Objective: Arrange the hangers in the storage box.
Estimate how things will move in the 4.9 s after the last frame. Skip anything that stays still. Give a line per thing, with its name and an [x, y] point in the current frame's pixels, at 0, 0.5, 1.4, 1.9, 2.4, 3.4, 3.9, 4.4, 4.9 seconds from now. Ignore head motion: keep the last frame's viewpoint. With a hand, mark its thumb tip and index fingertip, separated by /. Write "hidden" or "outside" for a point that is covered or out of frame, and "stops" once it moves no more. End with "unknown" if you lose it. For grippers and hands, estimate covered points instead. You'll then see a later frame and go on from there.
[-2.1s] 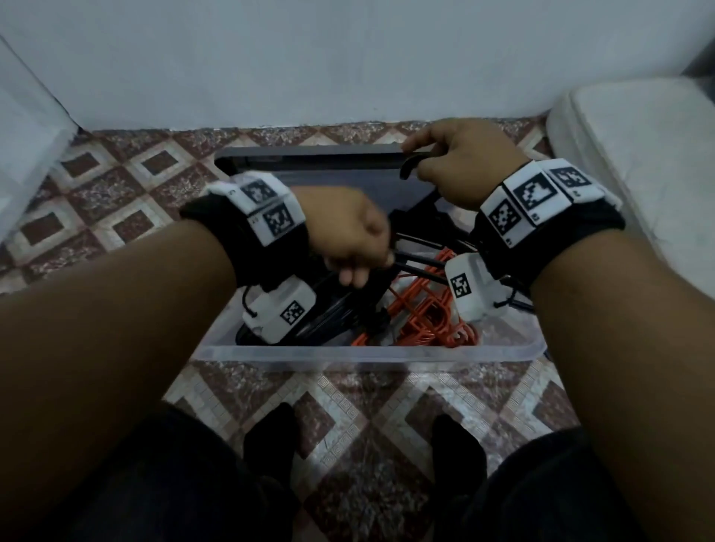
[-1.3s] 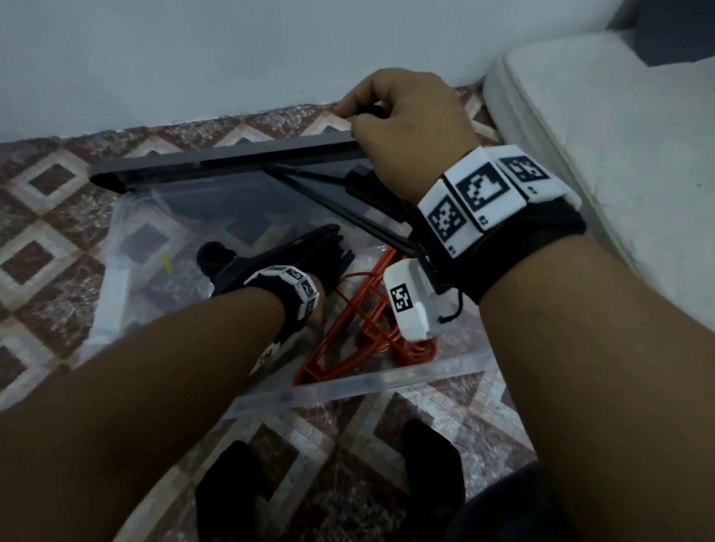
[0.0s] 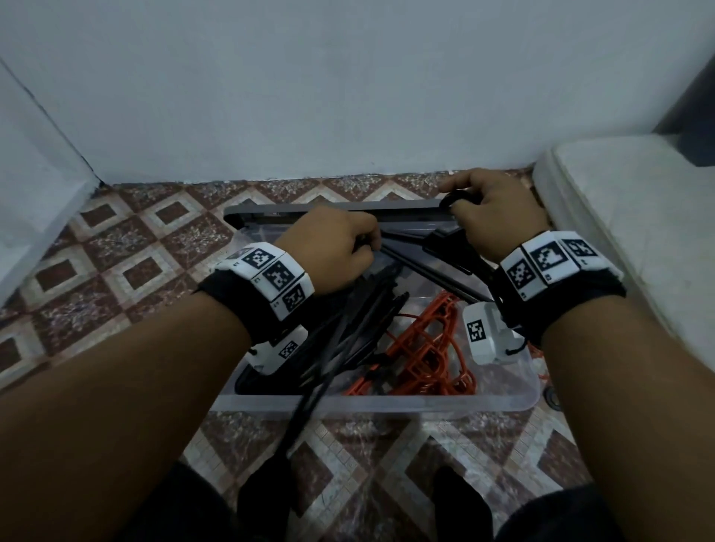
bunch of black hangers: [447, 255] [418, 280] [422, 253] [434, 247] [444, 272] [416, 271] [437, 252] [427, 251] [361, 294]
black hanger: [341, 330] [369, 303] hidden hidden hidden hidden hidden hidden hidden
black hanger: hidden hidden hidden [369, 339] [378, 310] hidden hidden hidden hidden
black hanger: hidden hidden hidden hidden hidden hidden hidden [353, 311] [338, 307]
left hand: [368, 245]/[378, 244] [396, 258]/[397, 249] [394, 377]/[365, 360] [366, 324]/[360, 324] [403, 261]/[398, 251] [367, 371]/[351, 360] [367, 364]/[362, 358] [359, 281]/[347, 283] [366, 241]/[352, 230]
right hand: [454, 200]/[438, 192] [408, 247]/[392, 223] [441, 213]/[425, 189] [456, 203]/[444, 181] [434, 222]/[422, 197] [431, 217]/[419, 197] [464, 203]/[454, 183] [446, 217]/[431, 190] [368, 255]/[355, 222]

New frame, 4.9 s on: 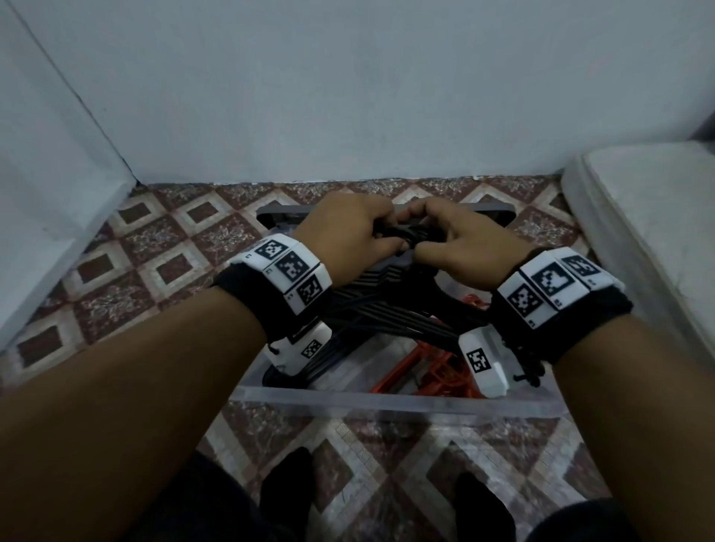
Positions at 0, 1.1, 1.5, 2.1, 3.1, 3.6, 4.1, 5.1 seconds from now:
bunch of black hangers: [397, 293] [371, 259] [354, 287] [356, 266] [355, 282] [348, 295] [341, 307] [378, 328]
red hanger: hidden hidden hidden hidden hidden hidden [420, 334] [454, 319]
left hand: [404, 241]/[390, 231] [333, 283]/[325, 285] [330, 312]/[317, 324] [340, 287]/[333, 296] [326, 318]/[320, 323] unknown
right hand: [406, 254]/[393, 222] [412, 256]/[419, 282] [388, 264]/[386, 282] [380, 257]/[381, 263] [342, 322]/[334, 323] unknown

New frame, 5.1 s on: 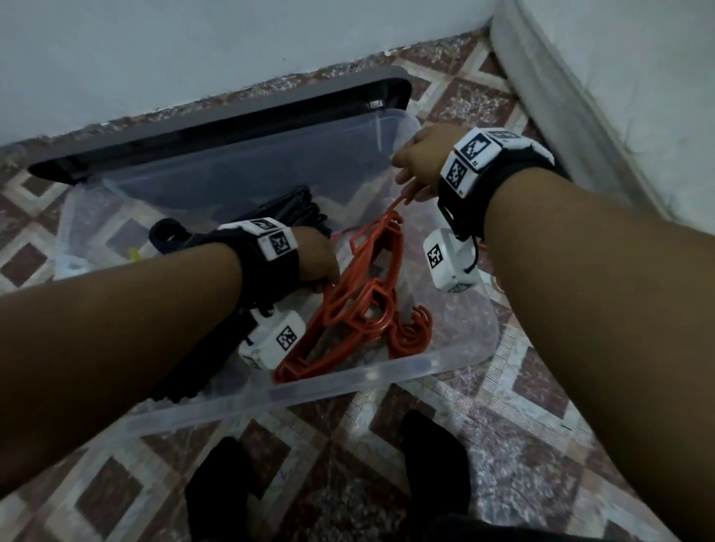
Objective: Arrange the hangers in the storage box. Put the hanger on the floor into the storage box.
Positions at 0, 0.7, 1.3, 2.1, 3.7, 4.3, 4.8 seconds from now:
red hanger: [360, 251] [273, 218] [317, 200] [503, 265] [503, 265] [518, 308] [529, 312]
bundle of dark hangers: hidden hidden hidden [582, 294] [564, 261] [566, 279] [562, 296]
left hand: [335, 281]/[327, 286] [275, 186]/[276, 199] [277, 200]/[269, 221] [348, 268]/[329, 265] [524, 343]/[506, 316] [515, 369]/[508, 360] [546, 375]/[519, 348]
right hand: [388, 161]/[395, 168] [293, 163]/[289, 167] [338, 134]/[344, 162] [518, 103]/[519, 123] [589, 336]/[600, 304] [581, 321]/[590, 317] [558, 339]/[612, 298]

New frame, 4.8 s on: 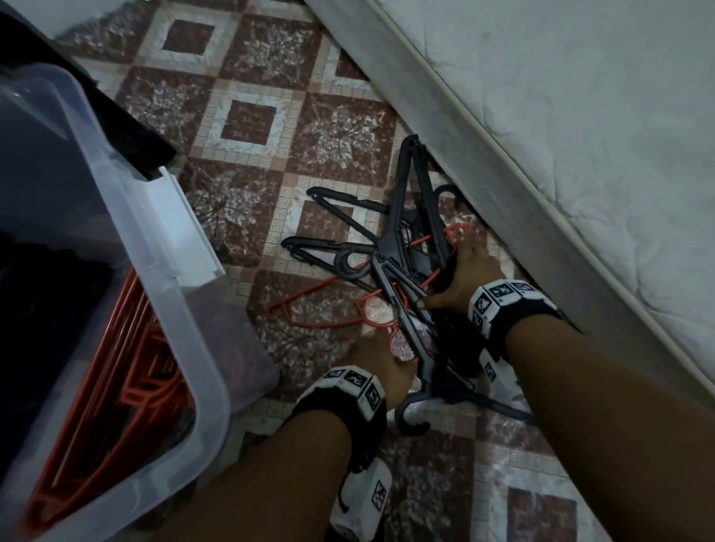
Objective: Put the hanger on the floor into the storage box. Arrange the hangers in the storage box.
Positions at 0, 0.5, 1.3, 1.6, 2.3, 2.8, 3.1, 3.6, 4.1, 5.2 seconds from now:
red hanger: [369, 296] [374, 300] [389, 301] [392, 303] outside hidden outside outside outside outside
bundle of dark hangers: [402, 263] [401, 258] [398, 259] [397, 264] hidden hidden hidden outside outside outside
left hand: [412, 358]/[386, 331] [411, 337]/[403, 309] [405, 319]/[393, 331] [418, 329]/[417, 327] outside unknown
right hand: [420, 308]/[465, 241] [429, 267]/[454, 280] [400, 312]/[435, 299] [396, 316]/[415, 307] unknown

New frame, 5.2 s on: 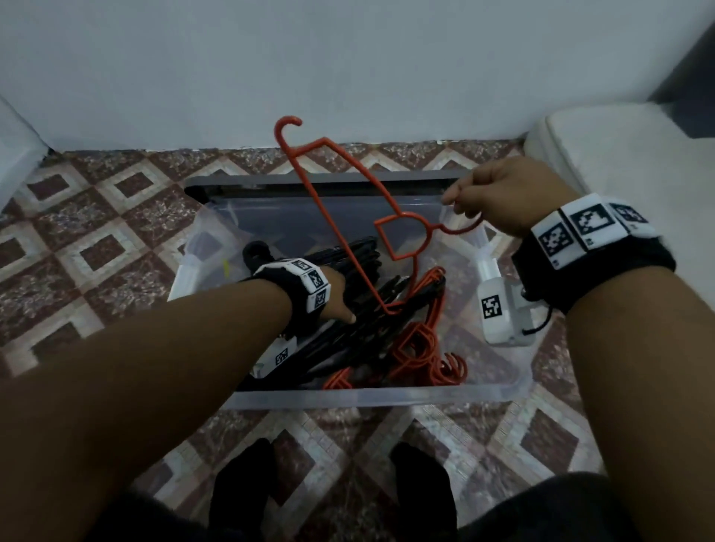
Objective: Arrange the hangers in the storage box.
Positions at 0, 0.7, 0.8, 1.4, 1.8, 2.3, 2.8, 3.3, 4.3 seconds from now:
red hanger: [369, 218] [348, 204] [342, 240] [347, 327] stops
black hanger: hidden [302, 260] [284, 245] [297, 214] [356, 211] [411, 203] [431, 196] [419, 210] [366, 234]
black hanger: hidden hidden hidden hidden hidden hidden hidden [307, 270] [352, 249]
left hand: [357, 320]/[330, 298] [308, 233]/[305, 248] [288, 209]/[286, 228] [289, 169]/[302, 192] [312, 171]/[336, 191] [355, 286]/[342, 284] [399, 298]/[392, 301] [251, 154]/[269, 166] [228, 203]/[233, 221]
right hand: [462, 195]/[448, 203] [447, 173]/[434, 176] [422, 201]/[414, 209] [337, 180]/[322, 155] [414, 203]/[412, 187] [469, 160]/[469, 166] [490, 133]/[484, 138] [467, 143]/[453, 151] [394, 187]/[377, 140]

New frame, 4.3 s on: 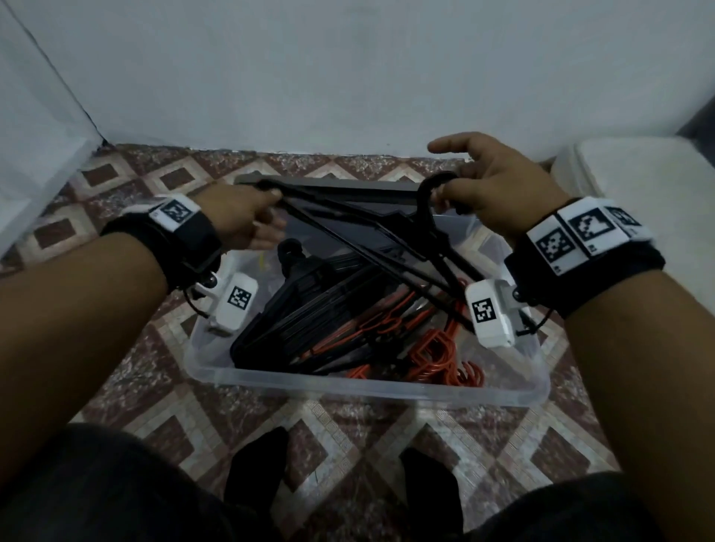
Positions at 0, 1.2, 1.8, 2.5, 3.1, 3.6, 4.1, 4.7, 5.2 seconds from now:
black hanger: [408, 235] [459, 233] [411, 260] [448, 243] [459, 226] [435, 244] [408, 257] [446, 271] [473, 257]
black hanger: hidden [344, 278] [389, 270] hidden hidden hidden hidden hidden hidden
black hanger: hidden hidden hidden hidden [359, 320] [376, 276] [392, 277] hidden hidden
left hand: [281, 198]/[282, 215] [367, 229]/[357, 226] [407, 194]/[402, 179] [419, 343]/[409, 330] [390, 277]/[382, 272] [389, 216]/[399, 210] [404, 222]/[380, 196] [370, 295]/[354, 241] [391, 356]/[383, 343]
right hand: [438, 194]/[426, 152] [463, 167]/[464, 158] [402, 205]/[397, 172] [446, 172]/[444, 155] [468, 169]/[456, 148] [426, 191]/[409, 170] [413, 211]/[388, 182] [442, 224]/[431, 208] [476, 202]/[471, 188]

